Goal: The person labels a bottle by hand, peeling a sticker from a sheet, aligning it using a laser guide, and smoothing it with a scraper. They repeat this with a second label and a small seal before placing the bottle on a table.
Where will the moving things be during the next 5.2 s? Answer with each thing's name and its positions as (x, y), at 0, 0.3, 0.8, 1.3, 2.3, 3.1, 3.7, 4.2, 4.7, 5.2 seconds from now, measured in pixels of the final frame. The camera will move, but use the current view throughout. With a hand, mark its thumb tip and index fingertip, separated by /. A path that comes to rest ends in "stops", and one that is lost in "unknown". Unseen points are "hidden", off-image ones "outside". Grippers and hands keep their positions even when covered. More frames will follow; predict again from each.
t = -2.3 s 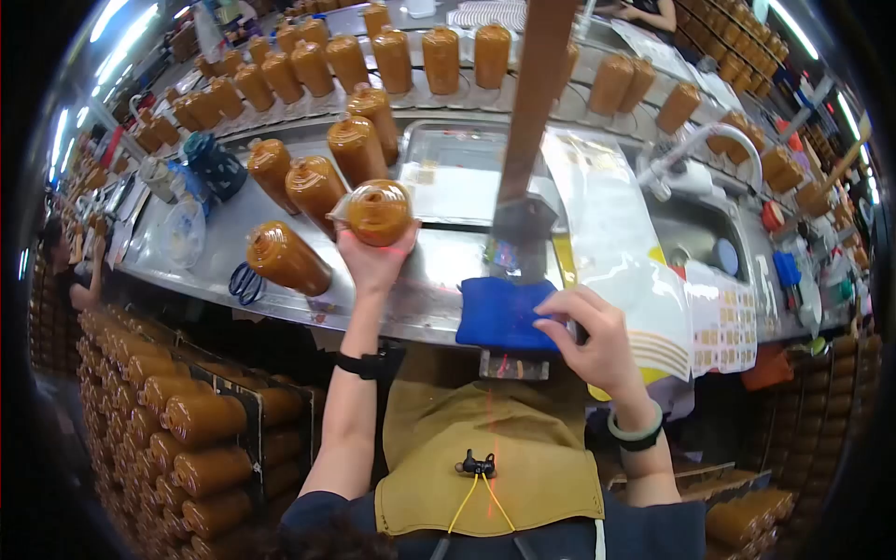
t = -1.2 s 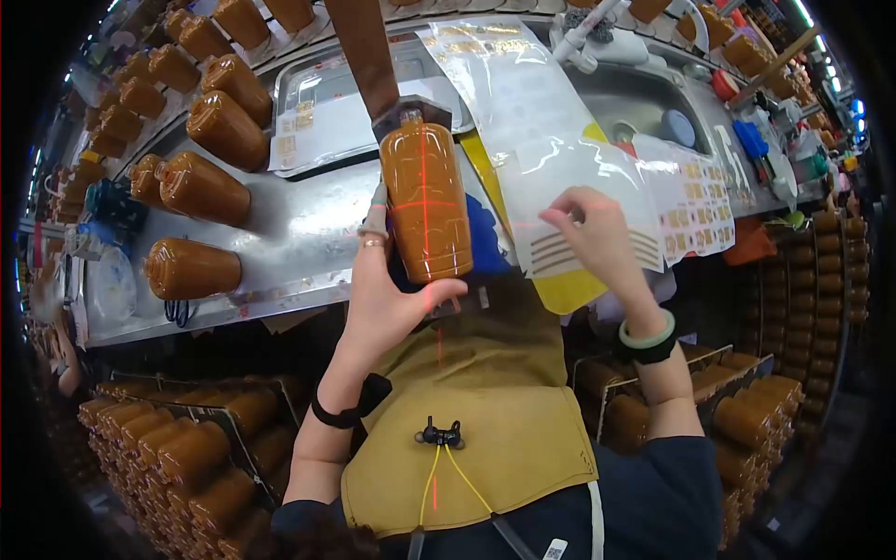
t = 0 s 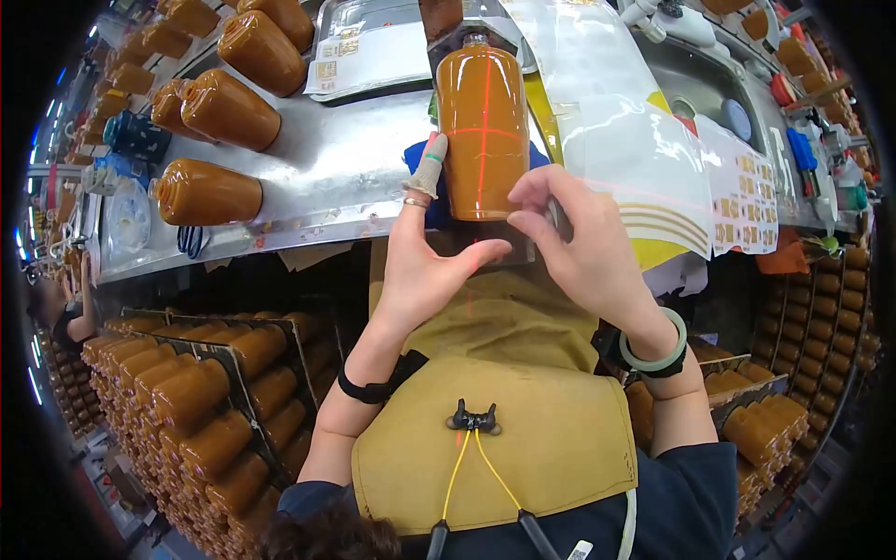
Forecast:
thin gold stripe decal: (489, 214) (495, 215) (499, 214) (498, 214) (510, 211) (510, 212) (500, 212) stops
dark flat scraper: (559, 220) (565, 222) (565, 215) (562, 215) (590, 217) (583, 216) stops
left hand: (505, 245)/(447, 139) (481, 210)/(433, 140) unknown
right hand: (521, 218)/(525, 198) (520, 219)/(534, 209) (525, 207)/(533, 205) (524, 209)/(534, 208) (549, 212)/(555, 212) (544, 212)/(549, 212) (541, 209)/(547, 210) (539, 210)/(545, 209) stops

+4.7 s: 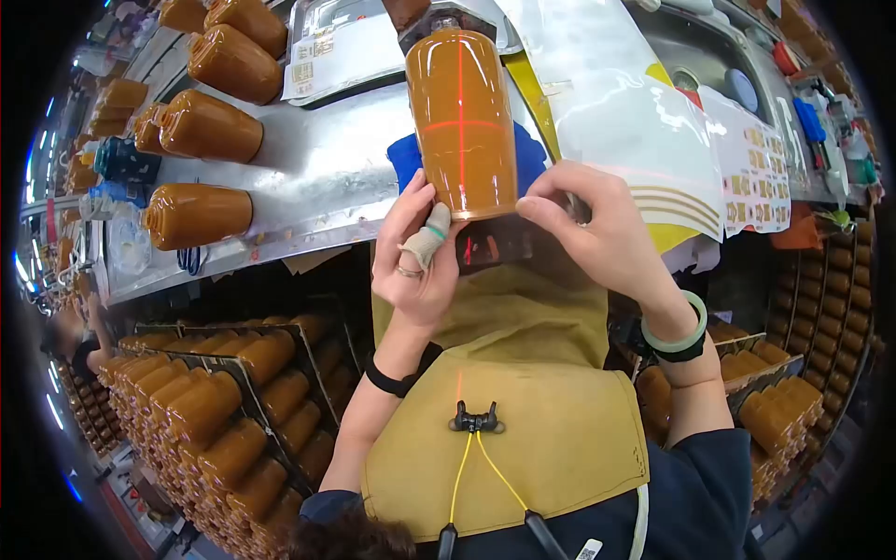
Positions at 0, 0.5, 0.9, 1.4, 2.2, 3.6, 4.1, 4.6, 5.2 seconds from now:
dark flat scraper: (575, 207) (573, 205) (565, 206) (581, 186) (552, 195) (553, 194) (552, 195) hidden hidden
left hand: (463, 217)/(429, 189) (453, 226)/(416, 192) (454, 212)/(430, 193) (456, 213)/(452, 197) (454, 212)/(441, 195) (454, 212)/(447, 200) (455, 211)/(445, 198) (484, 215)/(473, 207) (517, 209)/(486, 133)
right hand: (527, 205)/(536, 203) (524, 203)/(535, 204) (516, 206)/(527, 202) (533, 188)/(541, 183) (499, 206)/(516, 201) (502, 203)/(513, 200) (505, 196)/(513, 198) (517, 182)/(512, 192) (575, 7)/outside

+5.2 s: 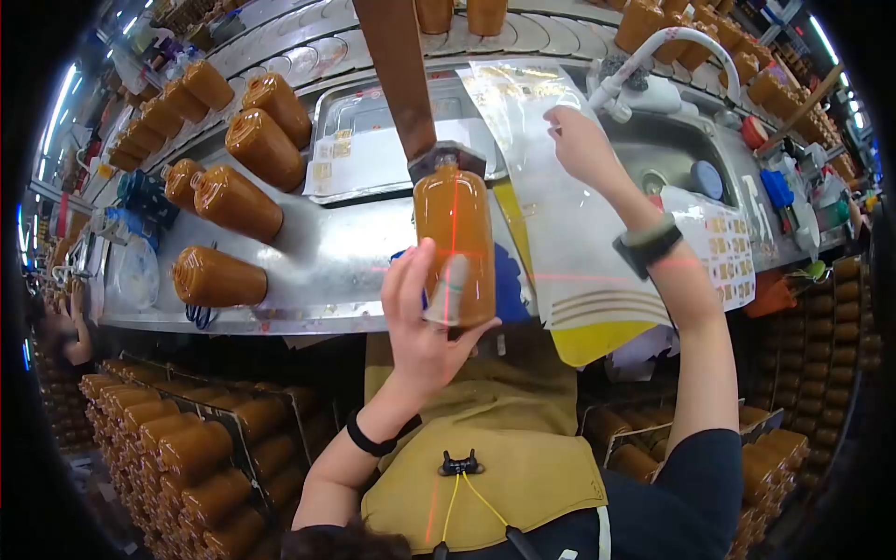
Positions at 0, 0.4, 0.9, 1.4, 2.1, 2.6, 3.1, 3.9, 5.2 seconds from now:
clear label with round green emblem: (525, 101) (549, 123) (631, 160) (578, 194) (441, 296) (454, 289) stops
dark flat scraper: hidden hidden hidden (633, 222) (515, 281) (546, 292) (534, 296) stops
left hand: (492, 317)/(470, 265) (485, 320)/(423, 246) (460, 312)/(417, 248) (449, 320)/(418, 256) (397, 307)/(402, 223) (417, 290)/(411, 270) (424, 287)/(422, 282) (422, 284)/(418, 271) (421, 286)/(418, 269)
right hand: (554, 131)/(547, 120) (587, 156)/(579, 147) (634, 164)/(649, 170) (584, 169)/(597, 198) (424, 289)/(469, 292) (501, 289)/(520, 295) (495, 280)/(500, 286) stops

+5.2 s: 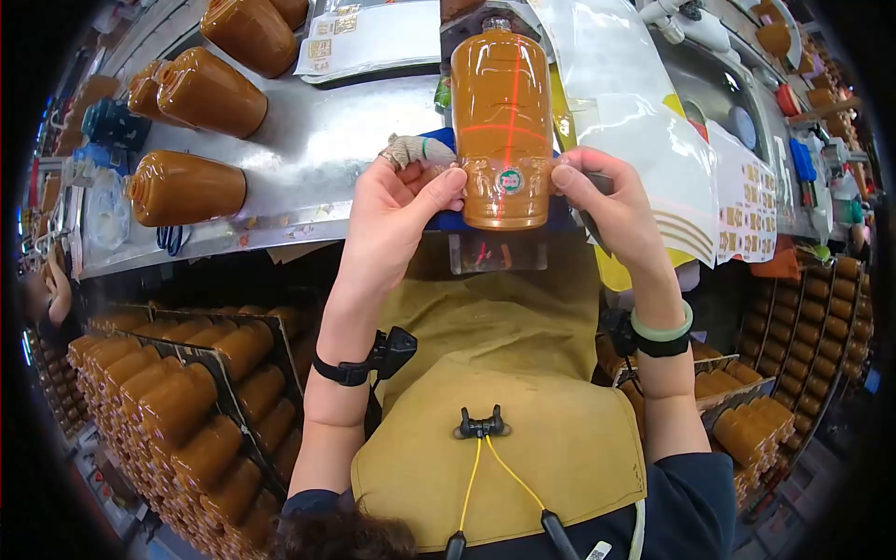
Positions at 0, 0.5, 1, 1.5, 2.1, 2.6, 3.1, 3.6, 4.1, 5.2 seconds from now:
clear label with round green emblem: (508, 181) (509, 181) (507, 181) (512, 180) (501, 178) (500, 179) (482, 180) (508, 178) hidden (521, 178)
dark flat scraper: (594, 203) (608, 183) (596, 172) (590, 172) (583, 171) (585, 171) (595, 168) (606, 183) (567, 198) (548, 85)
left hand: (458, 175)/(452, 153) (463, 177)/(448, 152) (455, 176)/(444, 149) (515, 251)/(473, 174) (490, 219)/(447, 135) (488, 222)/(453, 135) (487, 216)/(450, 134) (505, 219)/(463, 118) (507, 155)/(483, 102) (519, 221)/(439, 120)
right hand: (553, 175)/(547, 182) (608, 144)/(598, 126) (600, 154)/(592, 132) (496, 221)/(559, 108) (545, 161)/(556, 123) (543, 171)/(542, 126) (605, 150)/(601, 131) (619, 162)/(613, 144) (575, 174)/(573, 151) (573, 123)/(564, 97)

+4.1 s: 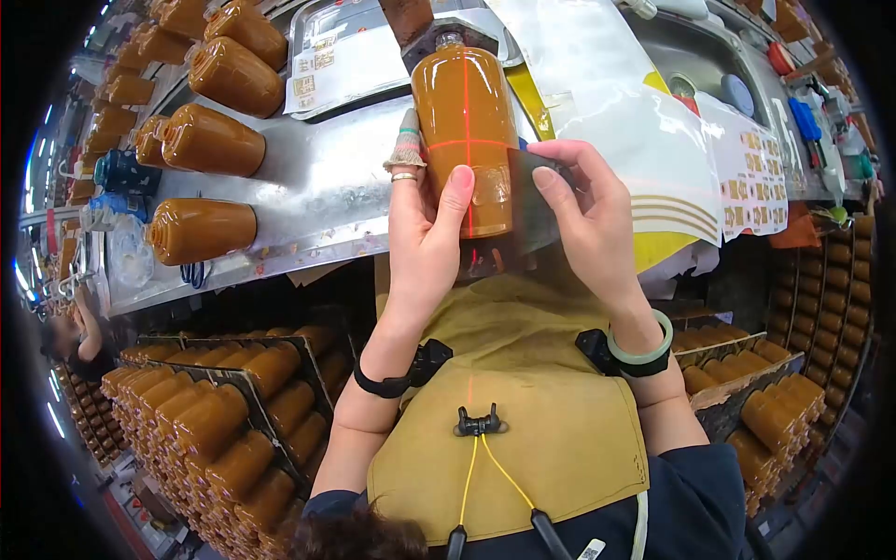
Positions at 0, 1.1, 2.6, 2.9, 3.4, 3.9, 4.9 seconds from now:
clear label with round green emblem: hidden (488, 185) (486, 187) (484, 189) (483, 189) (449, 193) (474, 187)
dark flat scraper: (538, 197) (488, 94) (613, 131) (596, 136) (504, 153) (494, 147) (526, 125)
left hand: (465, 168)/(441, 119) (496, 226)/(399, 146) (462, 228)/(448, 234) (488, 219)/(491, 205) (484, 212)/(461, 142) (472, 226)/(414, 149) (471, 220)/(427, 148)
right hand: (542, 173)/(537, 151) (521, 125)/(502, 104) (622, 116)/(634, 89) (609, 119)/(617, 94) (540, 176)/(517, 162) (518, 147)/(512, 132) (549, 129)/(537, 116)

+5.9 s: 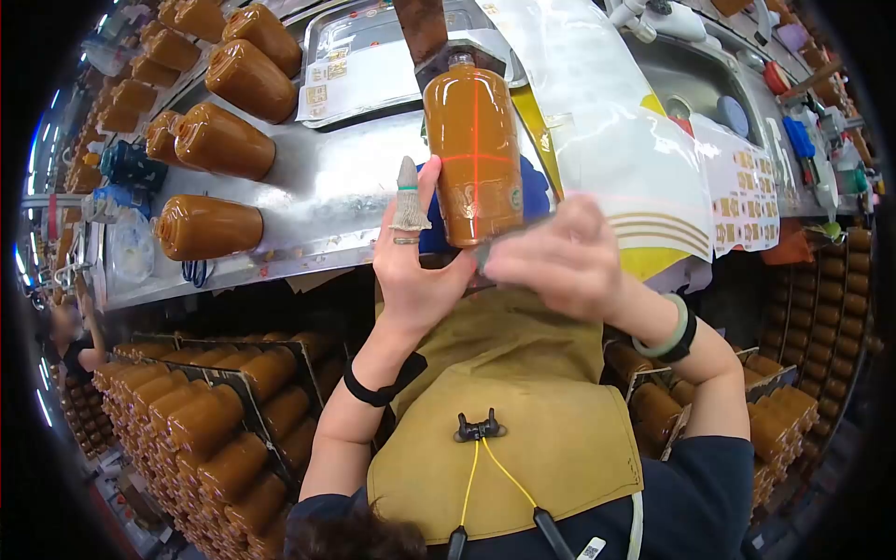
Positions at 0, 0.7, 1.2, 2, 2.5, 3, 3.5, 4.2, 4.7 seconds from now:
clear label with round green emblem: (504, 199) (486, 201) (505, 201) (491, 203) (495, 201) (494, 202) (496, 205) (485, 203) (481, 202)
dark flat scraper: (493, 249) (538, 75) (643, 83) (700, 96) (792, 231) hidden hidden (539, 105) (529, 88)
small clear decal with gold print: hidden hidden hidden hidden (774, 233) (756, 233) (667, 103) (484, 146) (479, 134)
left hand: (481, 238)/(433, 162) (482, 233)/(422, 167) (500, 239)/(442, 152) (501, 240)/(429, 159) (498, 236)/(437, 157) (492, 238)/(441, 157) (487, 229)/(437, 145) (494, 191)/(413, 106) (482, 158)/(435, 106)
right hand: (518, 269)/(503, 266) (554, 90)/(552, 72) (726, 165)/(724, 154) (693, 77)/(692, 72) (785, 199)/(777, 195) (772, 239)/(767, 246) (665, 82)/(668, 84) (500, 120)/(493, 113) (475, 96)/(477, 92)

